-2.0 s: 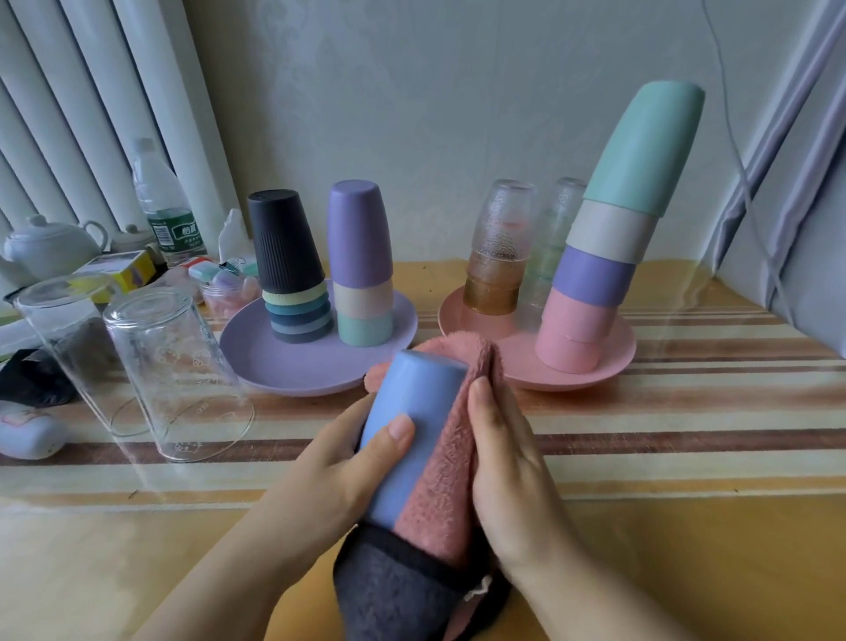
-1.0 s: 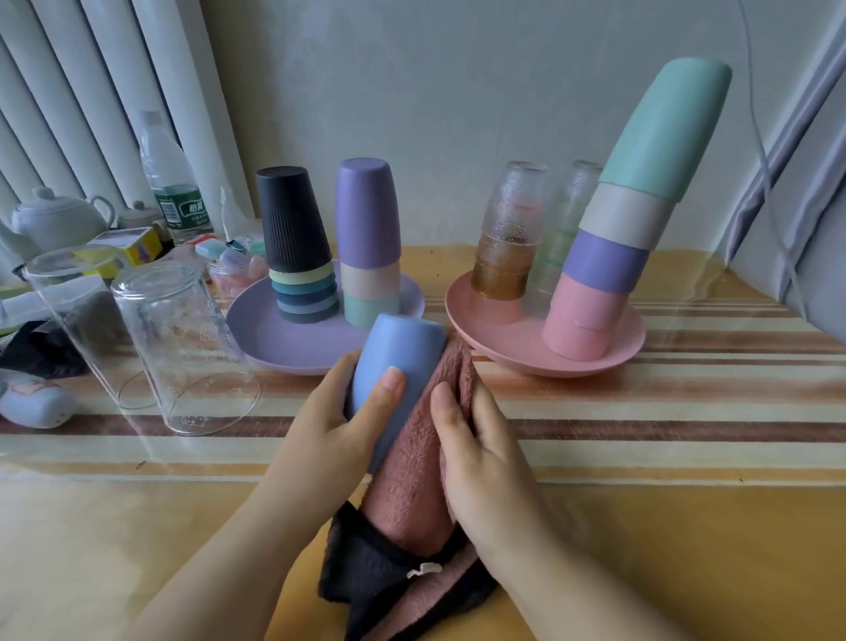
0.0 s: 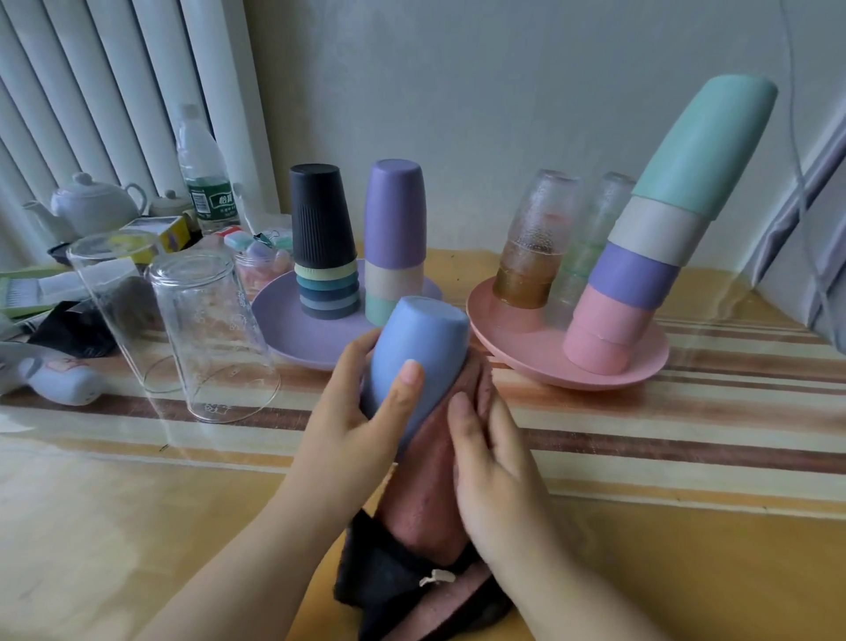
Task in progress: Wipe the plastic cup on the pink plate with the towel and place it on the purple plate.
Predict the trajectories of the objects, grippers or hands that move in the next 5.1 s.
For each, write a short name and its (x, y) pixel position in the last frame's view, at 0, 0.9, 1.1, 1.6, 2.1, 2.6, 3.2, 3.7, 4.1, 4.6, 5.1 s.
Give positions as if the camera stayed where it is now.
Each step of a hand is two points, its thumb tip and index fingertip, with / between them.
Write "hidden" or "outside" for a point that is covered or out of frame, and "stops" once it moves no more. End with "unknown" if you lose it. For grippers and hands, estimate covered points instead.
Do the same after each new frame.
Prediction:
blue plastic cup: (416, 363) (435, 390) (422, 369) (430, 437) (410, 389) (389, 347) (395, 124) (403, 168) stops
pink and dark gray towel: (426, 509) (443, 510) (428, 508) (470, 514) (441, 515) (464, 486) (455, 485) (457, 486) (461, 481) (490, 496) (494, 491)
left hand: (419, 368)/(410, 333) (394, 358)/(409, 374) (436, 386)/(435, 361) (429, 389)/(471, 429) (431, 394)/(415, 358) (425, 351)/(384, 338) (424, 127)/(372, 104) (424, 166)/(380, 148) (441, 177)/(384, 120) (743, 178)/(640, 149) (725, 209)/(660, 168)
right hand: (453, 390)/(440, 363) (490, 367)/(465, 356) (469, 387)/(450, 346) (506, 365)/(468, 364) (453, 394)/(432, 389) (486, 415)/(496, 369) (489, 420)/(477, 386) (489, 417)/(473, 382) (496, 412)/(482, 376) (521, 406)/(505, 367) (501, 400)/(507, 371)

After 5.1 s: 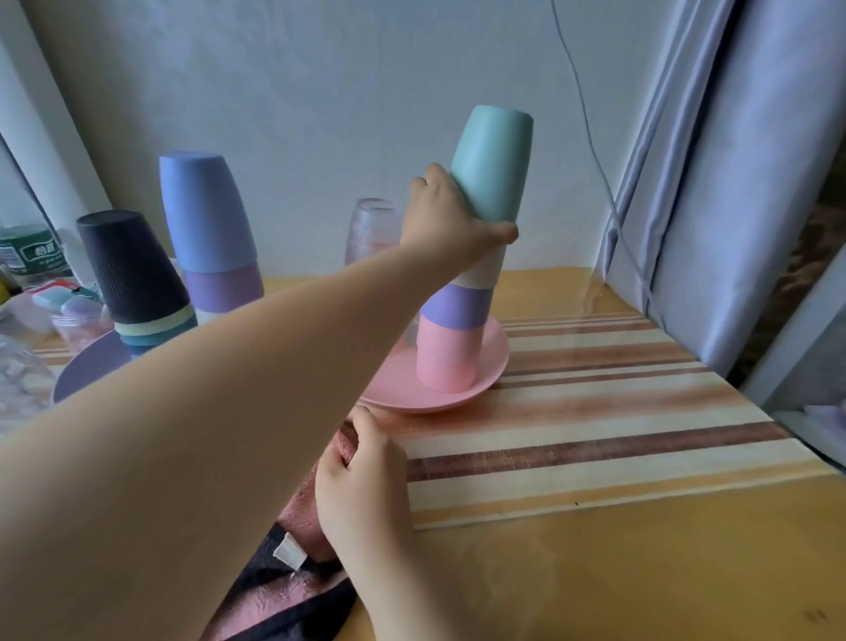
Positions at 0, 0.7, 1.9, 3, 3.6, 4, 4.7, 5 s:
mint green plastic cup: (492, 167) (490, 173) (449, 82) (228, 419) (218, 426) (193, 412) (221, 467) (228, 446)
pink and dark gray towel: (299, 549) (319, 511) (318, 509) (202, 586) (241, 585) (215, 579) (280, 573) (251, 590)
left hand: (511, 228)/(457, 192) (500, 235)/(453, 191) (490, 145)/(449, 135) (250, 486)/(253, 419) (168, 485)/(235, 427) (187, 456)/(196, 398) (190, 506)/(247, 454) (166, 440)/(207, 431)
right hand: (320, 443)/(309, 417) (355, 429)/(347, 396) (351, 430)/(343, 399) (220, 450)/(270, 373) (273, 422)/(235, 442) (222, 447)/(258, 384) (292, 397)/(285, 387) (266, 422)/(247, 423)

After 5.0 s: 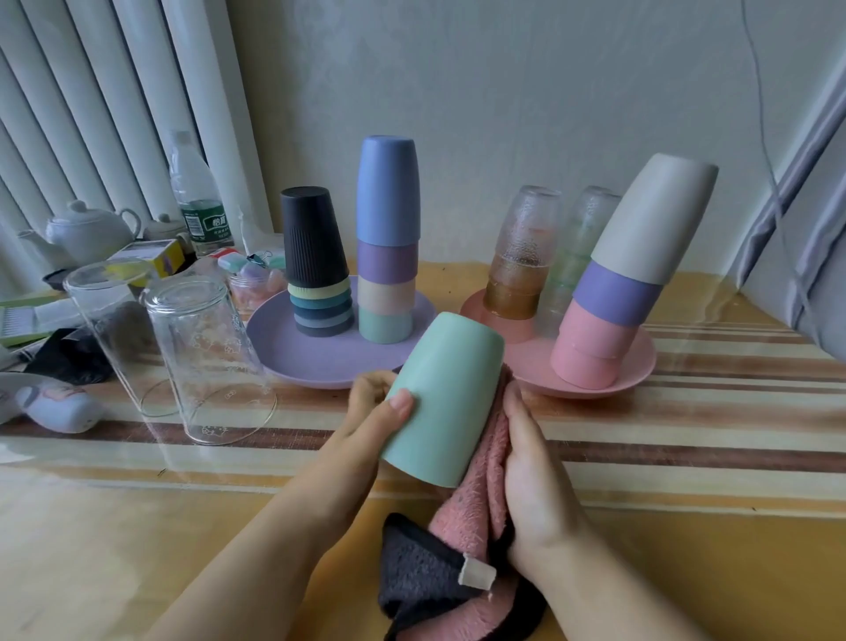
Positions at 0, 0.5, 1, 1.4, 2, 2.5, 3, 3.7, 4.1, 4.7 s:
mint green plastic cup: (444, 398) (418, 380) (451, 428) (457, 406) (440, 462) (442, 415) (420, 384) (399, 391) (329, 306) (320, 304)
pink and dark gray towel: (465, 529) (436, 540) (489, 525) (468, 516) (485, 523) (460, 525) (434, 531) (434, 536) (439, 519) (438, 508)
left hand: (422, 381)/(402, 386) (434, 395)/(415, 386) (425, 400)/(468, 402) (429, 386)/(429, 389) (449, 413)/(473, 441) (439, 382)/(464, 386) (423, 388)/(422, 364) (422, 417)/(407, 358) (377, 330)/(315, 301) (345, 319)/(275, 299)
right hand: (488, 379)/(437, 383) (452, 411)/(463, 360) (514, 373)/(454, 358) (508, 366)/(480, 356) (502, 378)/(453, 373) (496, 379)/(469, 355) (467, 400)/(440, 395) (458, 401)/(427, 404) (458, 400)/(443, 410) (461, 401)/(446, 412)

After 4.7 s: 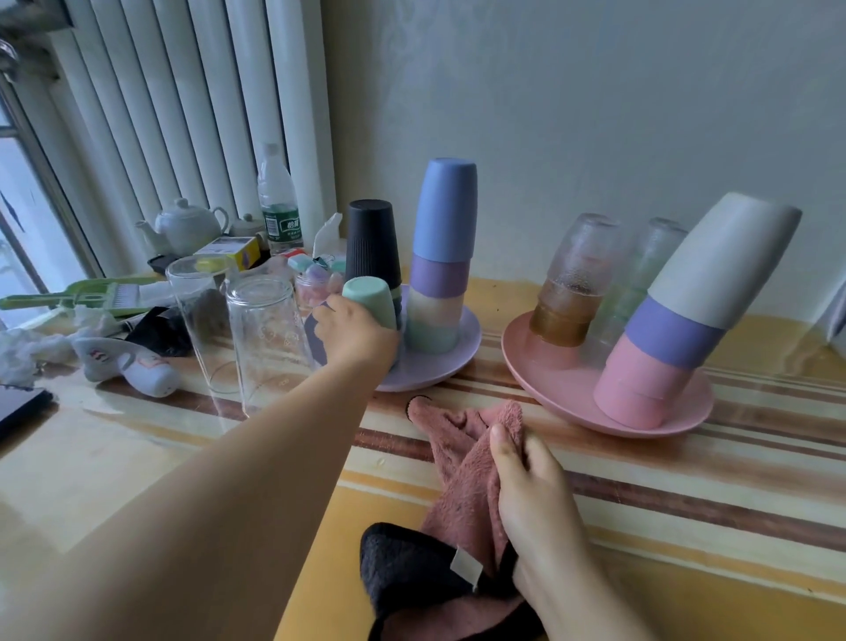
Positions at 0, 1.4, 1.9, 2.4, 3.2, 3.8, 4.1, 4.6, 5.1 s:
mint green plastic cup: (371, 311) (357, 325) stops
white plastic cup: (724, 260) (724, 260) (733, 261) (750, 258) (744, 197) (439, 358) (420, 357) (473, 377) (465, 366)
pink and dark gray towel: (457, 522) (508, 497) (590, 496) (593, 490) (595, 492) (516, 469) (433, 471) (481, 497) (467, 496)
left hand: (393, 327)/(332, 302) (467, 365)/(464, 353) (740, 298)/(668, 244) (761, 312)/(691, 259) (767, 262)/(678, 218) (462, 409)/(444, 348) (453, 421)/(434, 356) (459, 422)/(472, 376) (438, 372)/(439, 346)
right hand: (493, 421)/(477, 429) (561, 397)/(547, 409) (700, 392)/(656, 395) (697, 397)/(657, 390) (694, 397)/(656, 392) (524, 370)/(526, 333) (443, 374)/(469, 314) (523, 388)/(499, 353) (502, 399)/(515, 363)

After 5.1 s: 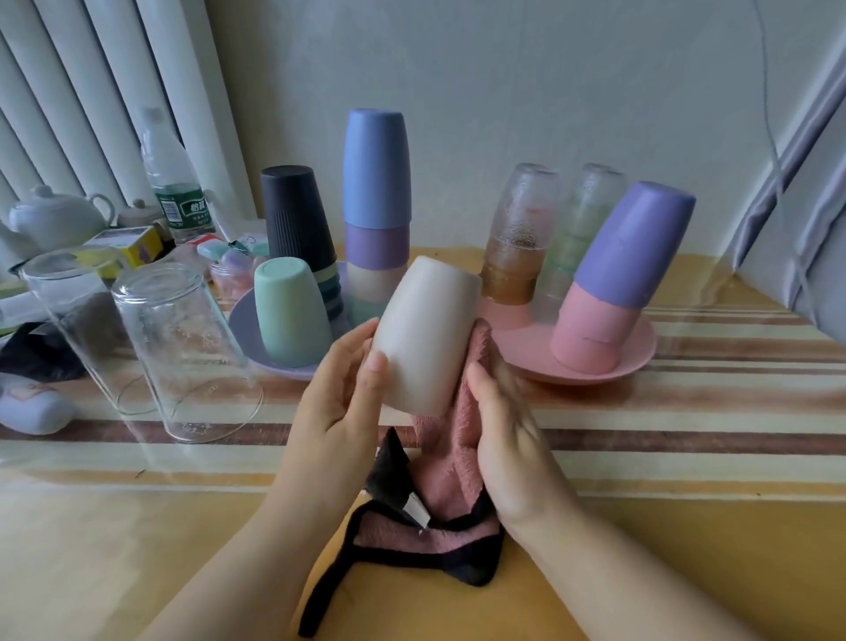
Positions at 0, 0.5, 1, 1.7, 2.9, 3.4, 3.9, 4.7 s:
white plastic cup: (424, 336) (473, 377) (447, 358) (451, 402) (441, 412) (427, 392) (423, 406) (416, 378)
pink and dark gray towel: (443, 476) (490, 472) (465, 478) (477, 492) (469, 502) (454, 510) (447, 519) (451, 510)
left hand: (394, 347)/(390, 319) (459, 398)/(476, 388) (391, 354)/(396, 334) (438, 389)/(463, 394) (418, 367)/(455, 399) (386, 349)/(393, 366) (434, 379)/(430, 400) (384, 347)/(376, 361)
right hand: (466, 367)/(474, 326) (523, 313)/(496, 303) (497, 339)/(458, 334) (503, 334)/(460, 316) (495, 342)/(445, 333) (477, 355)/(442, 335) (473, 362)/(467, 315) (464, 357)/(440, 342)

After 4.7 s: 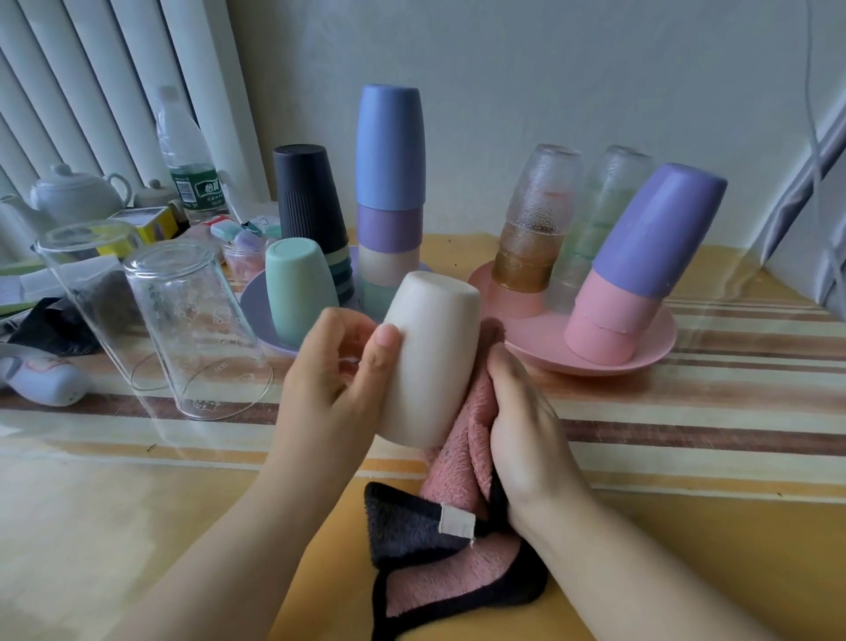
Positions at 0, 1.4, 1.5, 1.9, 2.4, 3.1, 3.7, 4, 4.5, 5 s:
white plastic cup: (426, 358) (419, 361) (426, 382) (423, 401) (405, 359) (424, 383) (331, 291) (281, 176) (297, 243) (305, 250)
pink and dark gray towel: (457, 496) (440, 514) (450, 501) (467, 493) (443, 503) (464, 492) (439, 472) (438, 472) (438, 473) (466, 447)
left hand: (393, 327)/(385, 341) (450, 369)/(423, 331) (456, 382)/(438, 347) (439, 377)/(440, 389) (385, 335)/(414, 310) (451, 391)/(456, 346) (372, 318)/(309, 273) (320, 200)/(250, 166) (326, 251)/(270, 244) (419, 268)/(401, 235)
right hand: (475, 340)/(451, 326) (476, 361)/(462, 339) (490, 340)/(471, 316) (479, 338)/(449, 311) (468, 365)/(446, 355) (492, 333)/(466, 304) (447, 380)/(442, 343) (449, 378)/(445, 340) (450, 377)/(447, 340) (490, 350)/(475, 325)

